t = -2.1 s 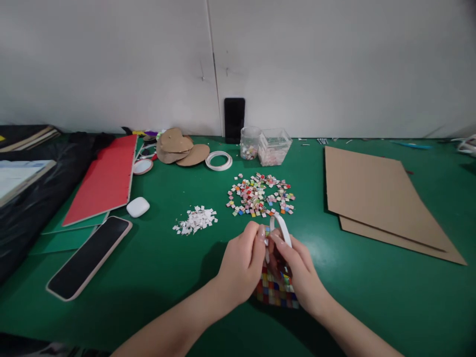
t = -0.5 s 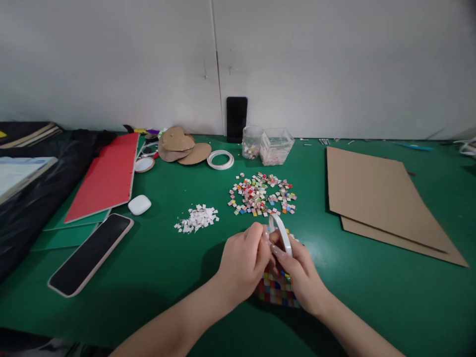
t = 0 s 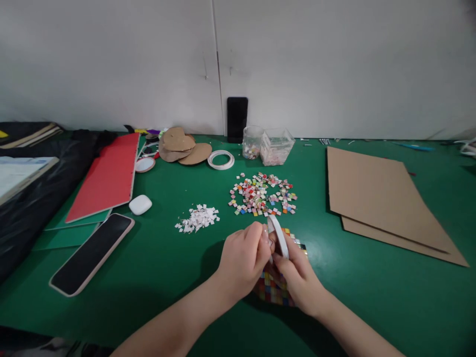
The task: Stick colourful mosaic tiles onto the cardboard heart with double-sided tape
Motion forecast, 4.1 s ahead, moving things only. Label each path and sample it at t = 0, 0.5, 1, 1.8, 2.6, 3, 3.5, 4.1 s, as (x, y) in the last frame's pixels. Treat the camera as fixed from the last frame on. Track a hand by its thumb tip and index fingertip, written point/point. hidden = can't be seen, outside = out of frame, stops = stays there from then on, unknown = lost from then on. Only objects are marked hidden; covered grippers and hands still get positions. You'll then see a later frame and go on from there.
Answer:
white double-sided tape roll: (278, 238) (276, 235) (285, 228) (292, 224) (287, 226) (283, 228) stops
left hand: (263, 235)/(262, 249) (265, 239)/(265, 253) (273, 248)/(276, 256) (273, 244)/(273, 253) (253, 219)/(254, 227) (214, 209)/(212, 213) (215, 196)/(214, 212) (209, 198)/(211, 208)
right hand: (272, 251)/(258, 234) (272, 233)/(268, 252) (279, 228)/(282, 254) (276, 230)/(284, 251) (284, 223)/(286, 246) (282, 222)/(284, 247) (281, 222)/(281, 244) (278, 221)/(280, 244)

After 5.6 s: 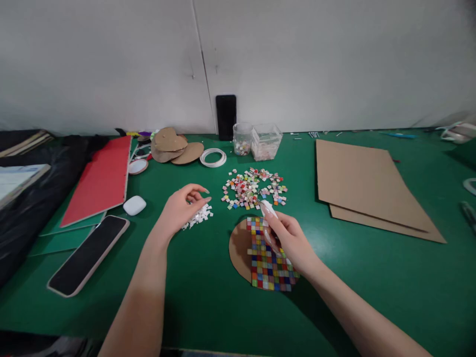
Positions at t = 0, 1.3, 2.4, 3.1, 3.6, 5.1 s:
white double-sided tape roll: (269, 216) (283, 204) (277, 207) (277, 206) (296, 201) (256, 227)
left hand: (211, 196)/(208, 193) (249, 217)/(241, 232) (250, 224)/(246, 233) (240, 217)/(237, 230) (245, 212)/(236, 231) (305, 308)/(303, 274)
right hand: (266, 211)/(271, 236) (278, 204)/(282, 228) (270, 206)/(275, 225) (269, 206)/(275, 225) (288, 198)/(287, 218) (243, 245)/(232, 238)

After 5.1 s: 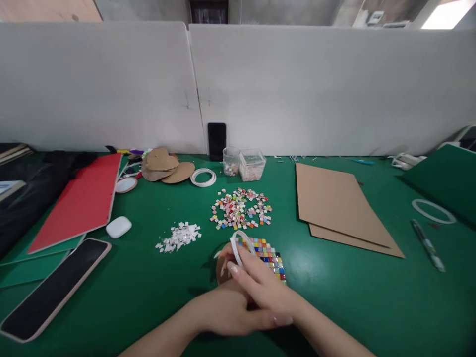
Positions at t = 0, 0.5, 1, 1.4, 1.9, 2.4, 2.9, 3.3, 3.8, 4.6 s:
white double-sided tape roll: (242, 249) (283, 219) (269, 212) (257, 206) (254, 210) (257, 209) (296, 193) (309, 215) (300, 214) (293, 210)
small blue mosaic tile: hidden hidden hidden hidden hidden hidden (218, 216) (225, 222) (218, 220) (214, 216)
left hand: (287, 329)/(287, 295) (298, 347)/(259, 339) (286, 315)/(257, 321) (281, 297)/(257, 312) (295, 346)/(270, 344) (293, 340)/(271, 343) (220, 219)/(220, 224) (224, 224)/(222, 220) (222, 223)/(220, 217) (216, 220)/(215, 214)
right hand: (230, 267)/(220, 260) (255, 229)/(259, 213) (253, 224)/(252, 206) (243, 219)/(244, 198) (244, 217)/(243, 216) (244, 215)/(246, 216) (287, 189)/(283, 184) (304, 198)/(291, 195) (274, 211)/(277, 195) (267, 207)/(268, 189)

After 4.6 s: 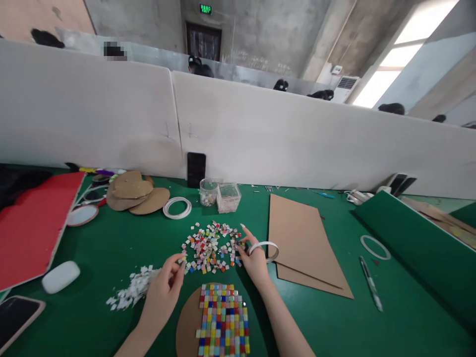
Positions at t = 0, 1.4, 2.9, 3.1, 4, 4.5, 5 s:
white double-sided tape roll: (263, 252) (247, 256) (229, 259) (223, 258) (226, 245) (237, 254) (239, 264)
small blue mosaic tile: (183, 262) (228, 244) (218, 254) hidden hidden hidden hidden
left hand: (185, 268)/(185, 258) (224, 248)/(229, 247) (218, 252)/(211, 274) (214, 252)/(207, 277) (209, 247)/(212, 260) (211, 252)/(217, 262) (213, 261)/(220, 276)
right hand: (240, 246)/(242, 227) (230, 248)/(231, 246) (220, 253)/(220, 283) (217, 254)/(220, 286) (218, 242)/(214, 263) (214, 252)/(210, 274) (214, 263)/(209, 279)

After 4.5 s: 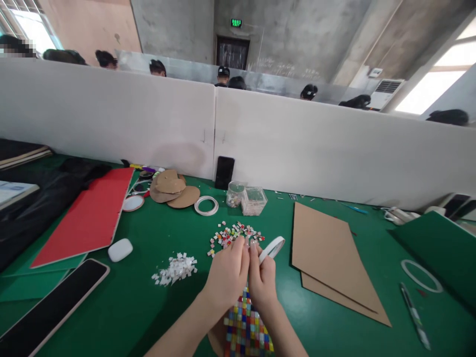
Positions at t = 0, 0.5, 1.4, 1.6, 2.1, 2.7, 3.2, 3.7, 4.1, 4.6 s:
white double-sided tape roll: (271, 250) (272, 259) (262, 266) stops
left hand: (246, 245)/(250, 255) (249, 253)/(255, 267) (246, 263)/(252, 269) (247, 263)/(251, 271) (244, 263)/(249, 269) (246, 265)/(247, 277) (243, 264)/(248, 274) (244, 265)/(243, 278) (244, 267)/(242, 278) (244, 264)/(248, 274)
right hand: (250, 245)/(245, 263) (249, 255)/(243, 269) (249, 265)/(242, 263) (248, 265)/(240, 263) (247, 266)/(239, 263) (248, 263)/(237, 266) stops

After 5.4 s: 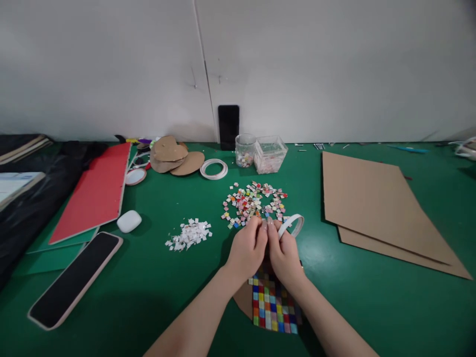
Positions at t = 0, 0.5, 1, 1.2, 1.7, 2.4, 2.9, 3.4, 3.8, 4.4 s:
white double-sided tape roll: (291, 227) (291, 228) (288, 229) (282, 227) (276, 230) (275, 237) (276, 236) (278, 233) (275, 235) (275, 236)
left hand: (263, 226)/(264, 236) (262, 227)/(264, 236) (124, 261)/(134, 272) (98, 270)/(104, 287) (208, 261)/(208, 262) (257, 241)/(259, 247) (253, 241)/(256, 249) stops
right hand: (268, 224)/(265, 237) (266, 226)/(264, 237) (266, 226)/(270, 242) (264, 227)/(269, 243) (259, 237)/(265, 253) (259, 238)/(249, 240) (256, 239)/(248, 247) (257, 238)/(249, 244) (257, 238)/(252, 248) (254, 241)/(254, 254)

